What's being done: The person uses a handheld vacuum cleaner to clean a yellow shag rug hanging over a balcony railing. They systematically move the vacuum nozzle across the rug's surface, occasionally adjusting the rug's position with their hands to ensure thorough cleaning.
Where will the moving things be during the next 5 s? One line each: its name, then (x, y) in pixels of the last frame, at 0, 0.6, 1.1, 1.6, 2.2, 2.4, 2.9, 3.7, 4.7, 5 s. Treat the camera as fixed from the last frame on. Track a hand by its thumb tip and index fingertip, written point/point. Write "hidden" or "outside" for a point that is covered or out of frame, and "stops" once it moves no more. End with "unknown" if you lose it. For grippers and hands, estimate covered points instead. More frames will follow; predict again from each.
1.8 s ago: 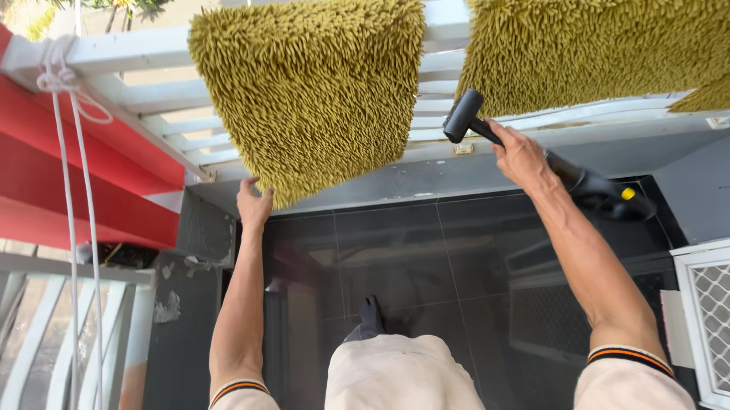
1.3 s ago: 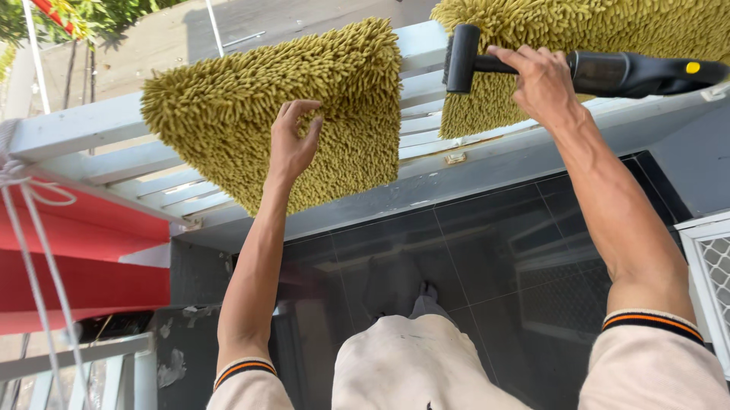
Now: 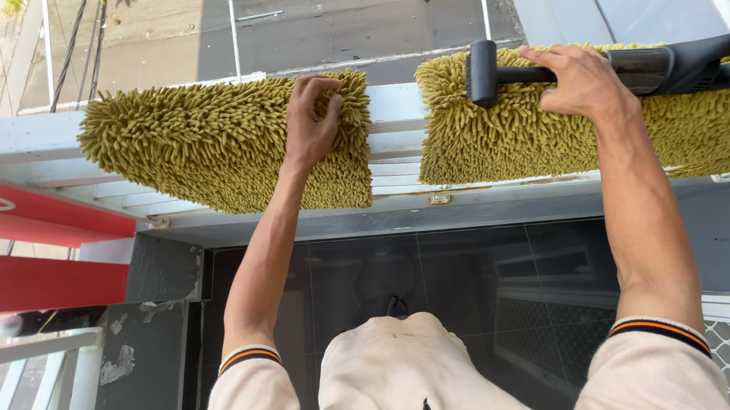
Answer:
black handheld vacuum cleaner: (633, 69) (513, 73) (513, 73) (513, 73) hidden hidden hidden hidden hidden hidden
yellow shag rug: (234, 142) (235, 140) (239, 142) (241, 190) (391, 341) (385, 360) (344, 283) (365, 266) (439, 315) (442, 286)
left hand: (339, 100)/(339, 90) (146, 125)/(107, 117) (157, 125)/(114, 129) (224, 259)/(209, 252) (353, 277)/(349, 262) (381, 279)/(372, 270) (263, 195)/(256, 201) (272, 228)/(270, 216) (415, 291)/(420, 238) (422, 260)/(433, 249)
right hand: (554, 98)/(522, 50) (463, 99)/(444, 72) (345, 103)/(386, 81) (333, 187)/(343, 167) (375, 289)/(376, 272) (413, 316)/(417, 270) (459, 272)/(460, 258) (502, 263)/(508, 258) (415, 272)/(428, 267) (451, 299)/(483, 230)

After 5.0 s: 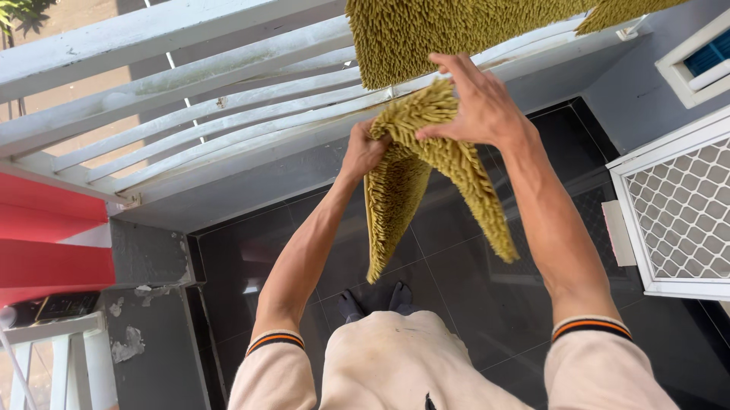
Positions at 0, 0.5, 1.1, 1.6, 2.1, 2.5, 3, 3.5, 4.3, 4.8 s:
yellow shag rug: (416, 142) (385, 141) (386, 167) (399, 155) (421, 186) (405, 179) (349, 169) (382, 127) (335, 148) (330, 142)
left hand: (393, 133)/(400, 120) (359, 120)/(368, 116) (294, 127)/(293, 121) (303, 132)/(298, 124) (421, 158)/(412, 114) (411, 131)/(410, 116) (324, 102)/(318, 82) (221, 112)/(200, 92) (197, 43)/(177, 55) (171, 64)/(148, 84)
right hand: (426, 142)/(437, 58) (457, 170)/(459, 156) (438, 136)/(440, 122) (459, 122)/(450, 114) (433, 139)/(419, 133) (459, 180)/(493, 116) (448, 173)/(446, 153) (438, 147)/(443, 127) (457, 170)/(463, 135) (482, 176)/(468, 171)

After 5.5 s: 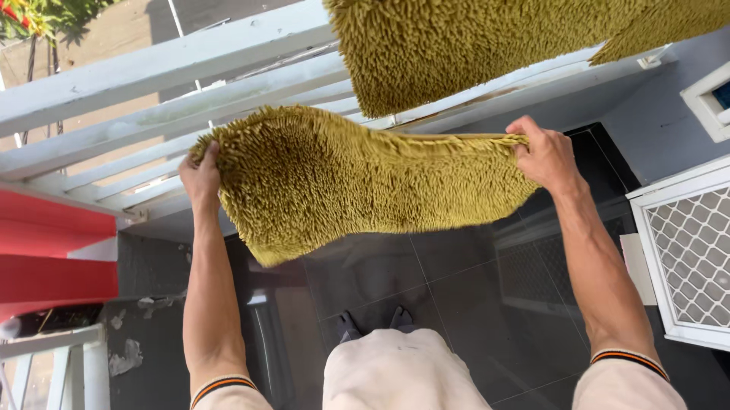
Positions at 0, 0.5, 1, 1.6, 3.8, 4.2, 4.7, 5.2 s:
black handheld vacuum cleaner: hidden outside outside outside hidden outside (298, 31) (256, 66)
yellow shag rug: (359, 182) (446, 178) (404, 155) (415, 133) (369, 141) (353, 151) (287, 170) (240, 170)
yellow shag rug: (462, 46) (462, 46) (462, 46) (462, 46) (470, 6) (432, 6) (366, 35) (318, 41)
left hand: (214, 143)/(214, 145) (416, 162)/(396, 97) (409, 104)/(413, 97) (375, 48)/(377, 74) (321, 63)/(311, 64) (237, 81)/(235, 79) (156, 100)/(148, 103) (106, 104)/(110, 101)
right hand: (519, 143)/(512, 129) (392, 111)/(398, 119) (468, 84)/(464, 92) (480, 136)/(471, 152) unknown

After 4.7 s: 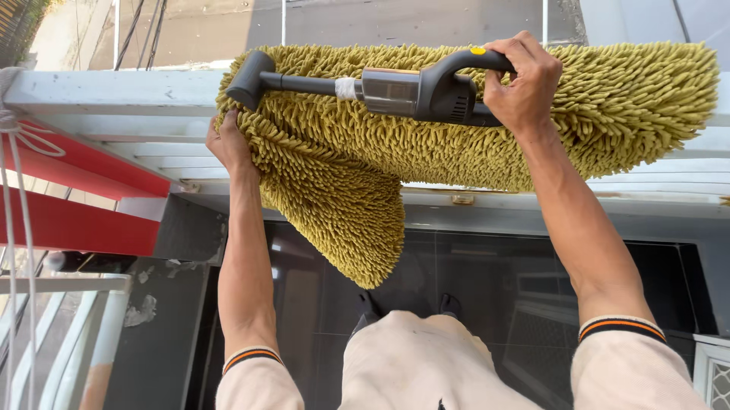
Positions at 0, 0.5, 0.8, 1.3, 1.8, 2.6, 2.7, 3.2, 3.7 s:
black handheld vacuum cleaner: (391, 92) (332, 105) (437, 81) (505, 57) outside (351, 50) (353, 50) (367, 54) (381, 65)
yellow shag rug: (333, 205) (288, 190) (293, 190) (296, 186) (255, 185) (274, 180) (278, 180) (327, 214) (386, 241)
yellow shag rug: (462, 128) (414, 109) (400, 112) (390, 101) (368, 74) (342, 97) (339, 105) stops
left hand: (230, 110)/(222, 106) (184, 98)/(188, 95) (184, 102)/(189, 95) (180, 96)/(186, 88) (119, 65)/(124, 70) (163, 98)/(157, 106) (174, 105)/(174, 115) (257, 125)/(267, 144) (346, 141)/(346, 149)
right hand: (498, 57)/(489, 47) (438, 50)/(441, 51) (548, 86)/(552, 60) (613, 93)/(633, 78) (605, 17)/(601, 13) (500, 39)/(490, 33) (501, 34)/(494, 31) (488, 33)/(496, 19) (501, 60)/outside

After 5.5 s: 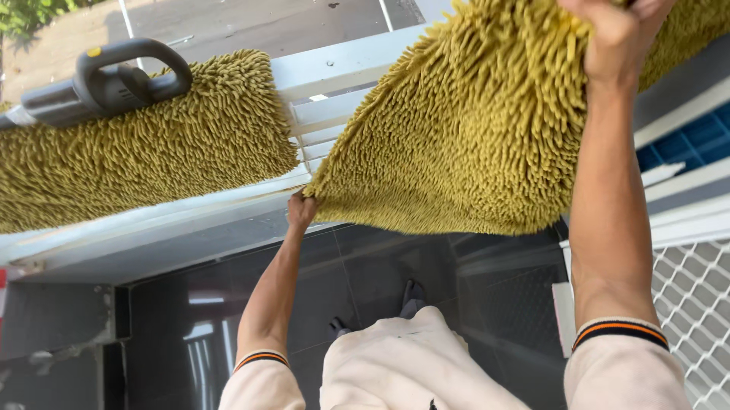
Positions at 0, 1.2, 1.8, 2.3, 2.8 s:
yellow shag rug: (468, 142) (209, 161) (186, 180) (159, 195) (155, 207)
left hand: (311, 197)/(312, 188) outside outside outside outside
right hand: outside/(603, 2) (351, 57)/(351, 51) (287, 64)/(303, 55) (246, 81)/(260, 73) (245, 83)/(262, 53)

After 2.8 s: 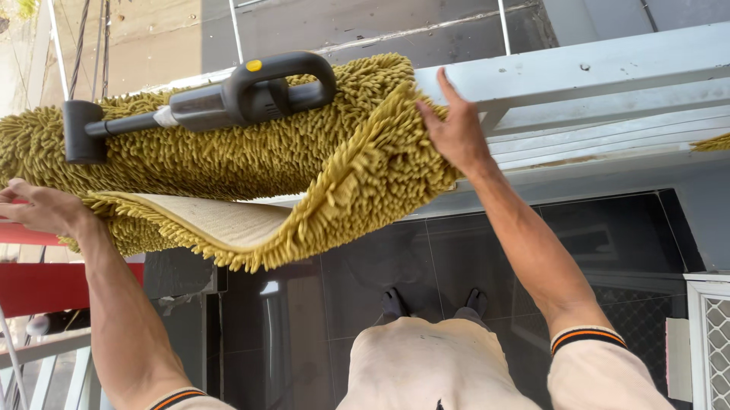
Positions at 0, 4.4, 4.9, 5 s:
yellow shag rug: (297, 216) (562, 94) (560, 97) (566, 98)
left hand: (5, 185)/(8, 183) (333, 50)/(324, 32) (347, 86)/(332, 81) (356, 100)/(333, 96)

